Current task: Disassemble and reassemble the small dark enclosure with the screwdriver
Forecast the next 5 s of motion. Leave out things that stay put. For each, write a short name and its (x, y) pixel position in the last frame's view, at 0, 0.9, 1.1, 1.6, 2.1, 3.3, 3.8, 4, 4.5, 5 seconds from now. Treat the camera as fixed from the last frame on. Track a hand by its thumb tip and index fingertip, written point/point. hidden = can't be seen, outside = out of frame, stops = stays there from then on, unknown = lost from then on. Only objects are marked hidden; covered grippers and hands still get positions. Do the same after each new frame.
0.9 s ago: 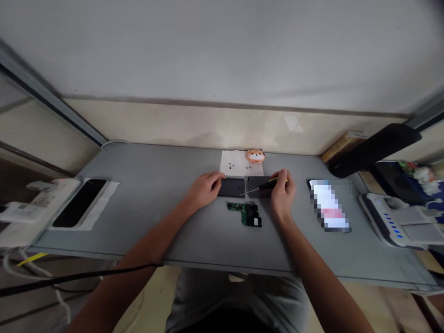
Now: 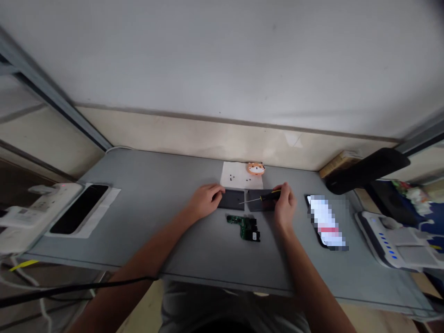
black and yellow screwdriver: (270, 196) (270, 199) (271, 200) (269, 199) (287, 204) (256, 214) (252, 201) (248, 204) (244, 205) (262, 200)
green circuit board: (247, 227) (247, 227) (247, 227) (247, 227) (247, 227) (240, 196) (239, 190) (235, 195) (232, 197) (238, 201)
left hand: (217, 192)/(224, 195) (217, 192)/(223, 195) (217, 192)/(223, 195) (218, 193)/(223, 196) (217, 193)/(222, 197) (212, 189)/(217, 188) (213, 192)/(217, 193) stops
right hand: (284, 179)/(274, 191) (281, 181)/(274, 193) (281, 180)/(274, 193) (282, 181)/(275, 193) (317, 187)/(297, 197) (244, 211)/(245, 199) (243, 200)/(243, 193) (240, 205)/(239, 197) (236, 207)/(236, 199) (252, 189)/(249, 194)

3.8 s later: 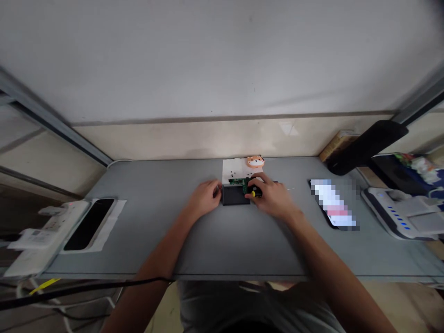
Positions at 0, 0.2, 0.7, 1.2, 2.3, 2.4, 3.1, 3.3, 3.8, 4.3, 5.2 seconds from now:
black and yellow screwdriver: (257, 193) (253, 198) (249, 199) (266, 190) (271, 177) (272, 175) (276, 174) (271, 179) (265, 183) stops
green circuit board: (243, 185) (240, 190) (237, 192) (243, 195) stops
left hand: (217, 191)/(222, 191) (218, 191)/(222, 192) (219, 192)/(223, 192) (218, 193)/(222, 192) (240, 203)/(242, 185) (241, 204)/(242, 185) (240, 201)/(242, 185) (236, 194)/(239, 186) (233, 192)/(237, 192) (235, 195)/(236, 184) (240, 204)/(242, 185)
right hand: (248, 194)/(247, 187) (245, 199)/(243, 192) (242, 202)/(241, 194) (254, 181)/(252, 186) (268, 168)/(265, 176) (271, 165)/(266, 175) (284, 157)/(273, 173) (278, 160)/(267, 179) (269, 166)/(263, 183) (264, 172)/(263, 177) (257, 177)/(260, 183)

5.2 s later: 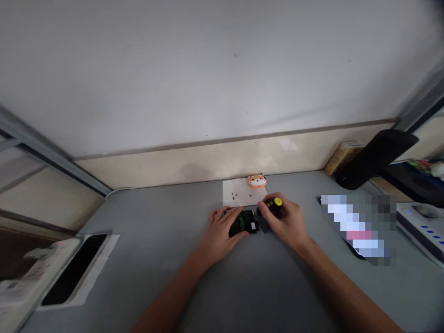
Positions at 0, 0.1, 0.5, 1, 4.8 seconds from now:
left hand: (244, 231)/(245, 209) (245, 232)/(245, 209) (245, 230)/(246, 212) (245, 230)/(246, 212) (86, 270)/(76, 257)

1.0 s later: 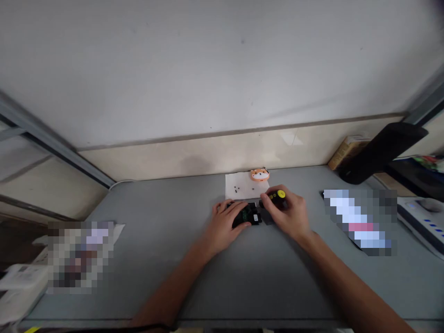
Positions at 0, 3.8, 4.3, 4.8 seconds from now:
left hand: (247, 222)/(249, 205) (93, 256)/(82, 244) unknown

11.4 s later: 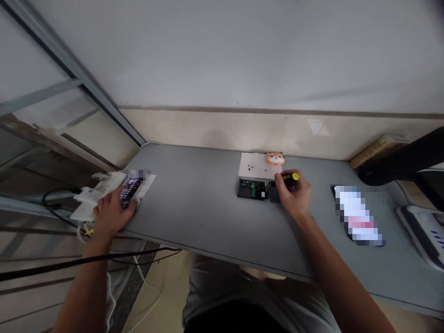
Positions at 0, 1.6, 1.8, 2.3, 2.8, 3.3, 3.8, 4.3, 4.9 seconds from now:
black and yellow screwdriver: (288, 180) (286, 181) (286, 180) (280, 170) (277, 163) (285, 168) (289, 167) (291, 168) (292, 162)
right hand: (275, 174)/(278, 179) (273, 175)/(276, 180) (274, 174)/(277, 179) (265, 167)/(272, 174) (269, 161)/(267, 155) (282, 153)/(285, 164) (291, 151)/(286, 162) (299, 151)/(284, 165) (305, 151)/(291, 161)

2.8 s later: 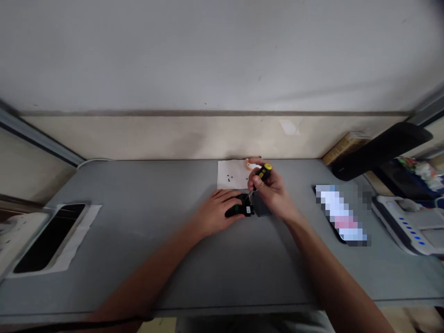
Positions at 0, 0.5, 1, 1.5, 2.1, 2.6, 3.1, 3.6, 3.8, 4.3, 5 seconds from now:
black and yellow screwdriver: (262, 176) (271, 180) (275, 178) (277, 179) (275, 169) (268, 174) (267, 175) (267, 175) (267, 176) (258, 181) (256, 184)
left hand: (242, 214)/(243, 207) (245, 214)/(245, 206) (249, 214)/(248, 206) (248, 213)/(247, 206) (242, 207)/(246, 205) (228, 193)/(233, 187) (231, 192)/(233, 193) (231, 191)/(234, 192) (230, 191)/(233, 189) (220, 194)/(229, 196) (223, 197)/(232, 199)
right hand: (252, 175)/(248, 166) (266, 164)/(269, 173) (276, 160)/(270, 171) (285, 159)/(268, 175) (288, 156)/(273, 167) (289, 155)/(268, 169) (289, 154)/(266, 171) (291, 154)/(267, 170) (291, 155)/(266, 170) (270, 164)/(256, 175) (261, 171)/(253, 179)

